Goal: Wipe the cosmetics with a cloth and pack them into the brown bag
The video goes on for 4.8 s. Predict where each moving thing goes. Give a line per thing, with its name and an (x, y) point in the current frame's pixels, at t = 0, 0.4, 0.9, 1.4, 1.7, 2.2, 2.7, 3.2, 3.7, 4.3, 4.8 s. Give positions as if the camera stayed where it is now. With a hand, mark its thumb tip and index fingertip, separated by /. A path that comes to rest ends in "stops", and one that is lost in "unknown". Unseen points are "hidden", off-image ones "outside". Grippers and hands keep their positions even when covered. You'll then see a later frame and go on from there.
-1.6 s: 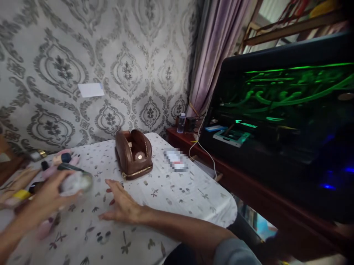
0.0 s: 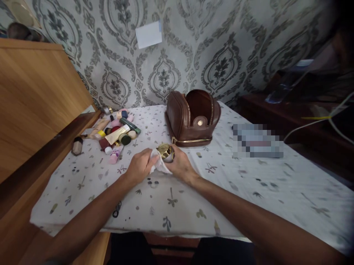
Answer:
white cloth: (159, 163) (164, 165) (146, 160) (153, 157) (151, 159) (146, 157) (152, 154) (144, 161) (146, 163) (149, 166) (155, 160)
frosted jar with gold lid: (166, 153) (163, 154) (159, 161) (161, 159) (162, 158) (160, 161) (160, 159) (155, 160) (156, 153) (156, 149) (164, 150)
left hand: (158, 153)/(153, 162) (164, 161)/(154, 166) (150, 146)/(151, 150) (157, 152)/(158, 147) (156, 152)/(159, 148) (151, 147)/(148, 154) (155, 153)/(157, 152) (148, 143)/(151, 154) unknown
right hand: (158, 161)/(163, 150) (165, 162)/(161, 152) (154, 169)/(156, 156) unknown

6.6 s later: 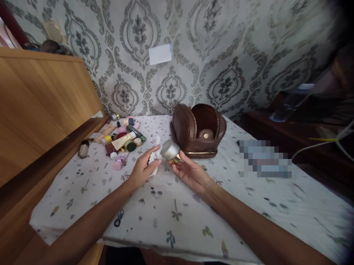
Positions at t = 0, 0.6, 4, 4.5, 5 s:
white cloth: (154, 158) (157, 169) (115, 115) (116, 113) (117, 110)
frosted jar with gold lid: (115, 116) (115, 116) (117, 114) (120, 113) (125, 110)
left hand: (162, 160)/(161, 148) (163, 164)/(161, 164) (119, 113)/(117, 111) unknown
right hand: (178, 151)/(173, 154) (174, 161)/(180, 145) unknown

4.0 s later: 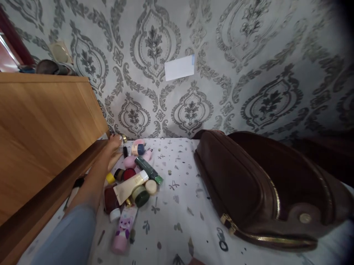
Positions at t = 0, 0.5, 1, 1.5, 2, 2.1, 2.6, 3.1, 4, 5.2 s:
white cloth: (119, 139) (120, 139) (121, 140) outside outside outside outside outside outside outside
frosted jar with gold lid: (122, 139) (125, 141) (130, 144) hidden hidden outside hidden hidden hidden hidden

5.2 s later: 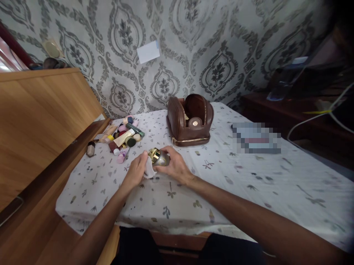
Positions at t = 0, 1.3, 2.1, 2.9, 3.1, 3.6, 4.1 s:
white cloth: (149, 168) (150, 163) (149, 163) (152, 165) (152, 165) (149, 163) (161, 162)
frosted jar with gold lid: (159, 157) (161, 156) (157, 166) (160, 158) (161, 159) (160, 160) (160, 156)
left hand: (147, 151)/(148, 166) (146, 160)/(150, 149) (146, 159)/(156, 151) (147, 160)/(156, 154) (147, 161)/(156, 155) (145, 160)/(155, 153) (157, 171)/(168, 164)
right hand: (154, 166)/(159, 154) (155, 164)/(159, 152) (155, 173)/(153, 157) (160, 161)/(157, 149) (162, 162)/(160, 151) (162, 161)/(159, 149) (160, 153)/(164, 153)

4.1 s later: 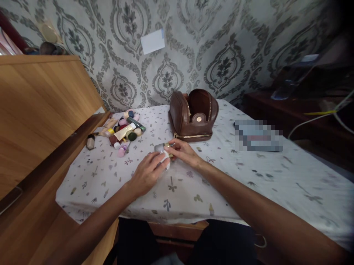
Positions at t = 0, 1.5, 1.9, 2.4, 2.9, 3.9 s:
white cloth: (164, 157) (150, 156) (160, 159) (165, 165) (150, 149) (159, 158)
frosted jar with gold lid: (162, 150) (162, 146) (164, 141) (160, 146) (155, 158) (162, 143)
left hand: (160, 165)/(171, 159) (148, 149)/(153, 145) (156, 154)/(150, 152) (159, 159)/(156, 149) (151, 148)/(152, 146) (154, 151)/(150, 150)
right hand: (163, 148)/(166, 148) (168, 142)/(167, 142) (166, 144)/(171, 140) (166, 148)/(165, 141) (160, 162)/(158, 148) (166, 146)/(170, 141)

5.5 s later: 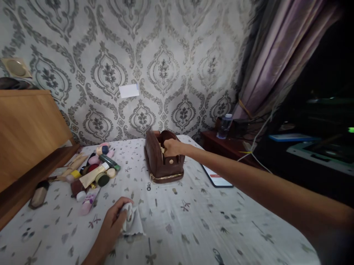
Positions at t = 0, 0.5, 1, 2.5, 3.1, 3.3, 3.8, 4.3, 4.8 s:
white cloth: (133, 220) (133, 221) (132, 221) hidden (56, 228) (95, 229) (116, 188) (126, 185) (120, 195)
foundation bottle with black cap: (39, 194) (39, 194) (39, 194) (27, 191) (72, 185) (117, 188) (136, 197) (136, 204) (132, 197)
left hand: (130, 206)/(132, 206) (130, 208)/(134, 206) (131, 208)/(134, 208) (44, 189)/(35, 189) (67, 194)/(73, 196) (109, 201)/(113, 200) (115, 189)/(119, 181) (129, 186)/(132, 180) (119, 188)/(128, 184)

